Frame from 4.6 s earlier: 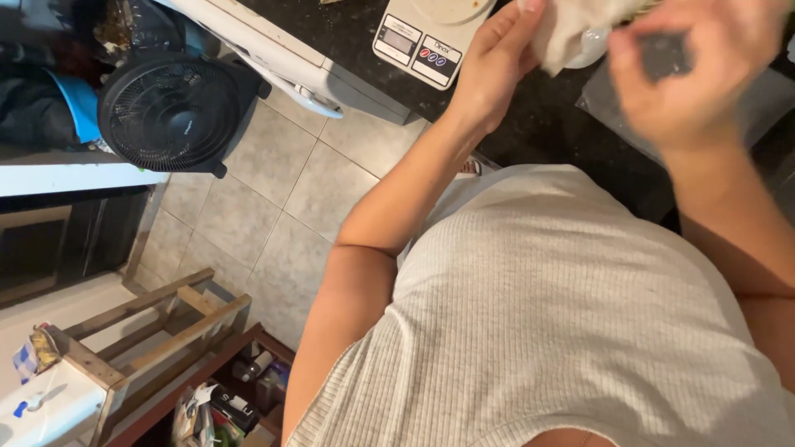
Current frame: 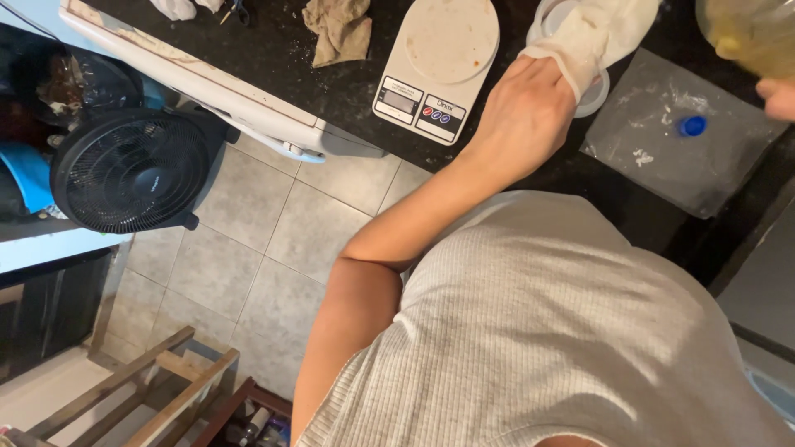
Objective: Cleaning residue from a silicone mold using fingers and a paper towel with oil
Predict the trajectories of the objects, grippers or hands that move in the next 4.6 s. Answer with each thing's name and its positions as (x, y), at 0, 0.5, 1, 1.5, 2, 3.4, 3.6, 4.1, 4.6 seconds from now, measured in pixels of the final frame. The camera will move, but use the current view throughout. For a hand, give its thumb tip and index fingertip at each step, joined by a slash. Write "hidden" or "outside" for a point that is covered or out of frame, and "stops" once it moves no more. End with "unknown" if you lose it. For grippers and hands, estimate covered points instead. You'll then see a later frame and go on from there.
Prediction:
translucent white silicone mold: (594, 35) (572, 52) (614, 57) (653, 60) (645, 72) (666, 125) (652, 111) (658, 125) (657, 127)
left hand: (551, 95)/(574, 87) (557, 104)/(568, 88) (594, 112)/(601, 98) (624, 129)/(624, 115) (621, 132)/(625, 131) (619, 190)/(633, 177) (620, 190)/(633, 172) (617, 193)/(633, 170) (623, 195)/(627, 167)

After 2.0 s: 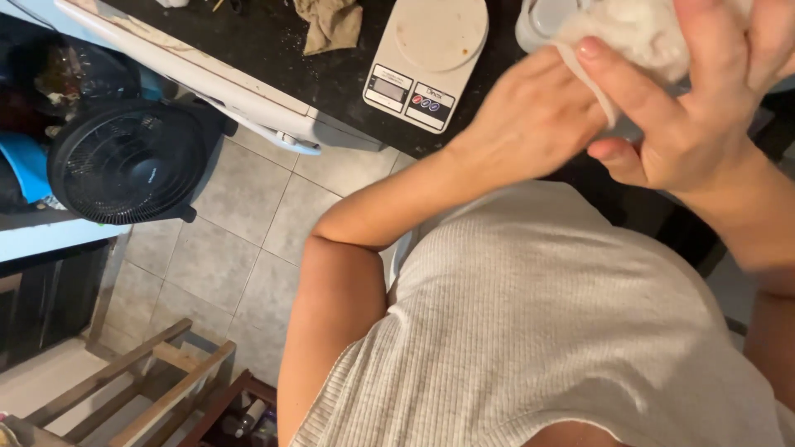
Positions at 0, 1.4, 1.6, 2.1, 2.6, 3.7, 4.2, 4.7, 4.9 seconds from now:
translucent white silicone mold: (631, 40) (650, 91) (637, 78) (641, 88) (639, 90) (621, 74) (623, 71) (618, 66) (611, 66)
left hand: (607, 102)/(611, 102) (602, 158)/(617, 146) (603, 157)/(616, 140) (600, 160)/(616, 137) (605, 161)/(610, 134) (598, 141)/(599, 119) (601, 153)/(592, 129) (597, 129)/(602, 115) (591, 143)/(597, 116)
right hand: (609, 163)/(592, 53) (651, 156)/(654, 72) (641, 138)/(639, 68) (635, 154)/(615, 103) (637, 159)/(636, 104) (639, 149)/(641, 102) unknown

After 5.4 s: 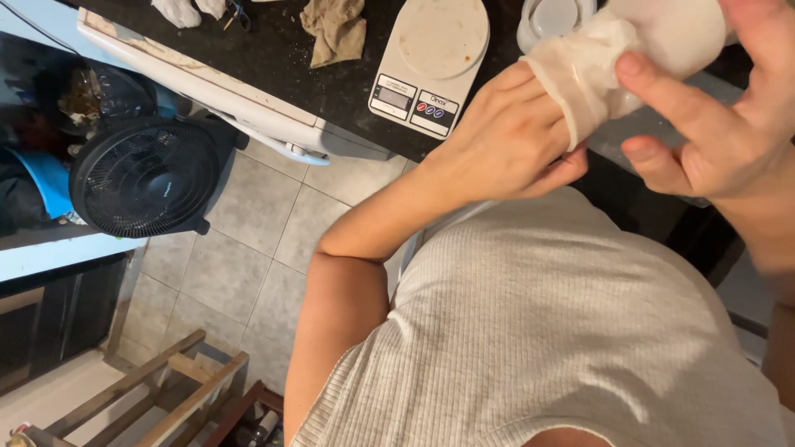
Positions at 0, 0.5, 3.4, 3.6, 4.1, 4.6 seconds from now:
right hand: (639, 148)/(632, 54) (609, 164)/(585, 82) unknown

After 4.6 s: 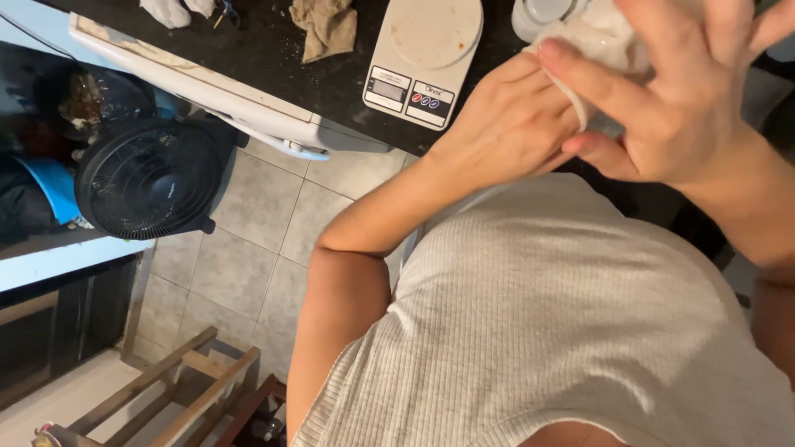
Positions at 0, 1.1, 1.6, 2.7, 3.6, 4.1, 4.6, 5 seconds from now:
translucent white silicone mold: (606, 37) (595, 34) (588, 37) (632, 49) (630, 33) (626, 37) (628, 27) (623, 42)
left hand: (600, 130)/(589, 101) (571, 160)/(612, 63) (587, 170)/(609, 69) (578, 174)/(624, 86) (536, 133)/(613, 72) (526, 128)/(604, 74) (532, 97)/(581, 84) (529, 99)/(582, 90)
right hand: (580, 163)/(547, 55) (599, 186)/(577, 82) (609, 139)/(604, 22) (661, 161)/(604, 86) (627, 137)/(626, 37) (626, 143)/(618, 48) (589, 160)/(584, 53) (579, 128)/(572, 70)

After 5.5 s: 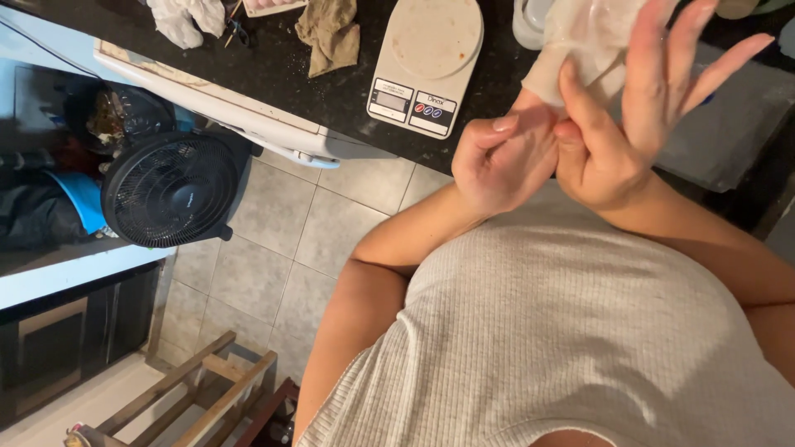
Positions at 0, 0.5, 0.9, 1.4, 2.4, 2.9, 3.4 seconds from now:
translucent white silicone mold: (590, 37) (603, 49) (631, 31) (623, 57) (597, 55) (609, 63) (628, 71)
left hand: (513, 124)/(586, 55) (504, 97)/(598, 57) (506, 93)/(602, 63) (578, 208)/(615, 112) (600, 181)/(614, 93) (585, 191)/(608, 126) (583, 191)/(599, 144)
right hand: (569, 138)/(555, 59) (556, 127)/(570, 103) (572, 158)/(571, 118) (635, 168)/(645, 154) (623, 157)/(620, 79) unknown

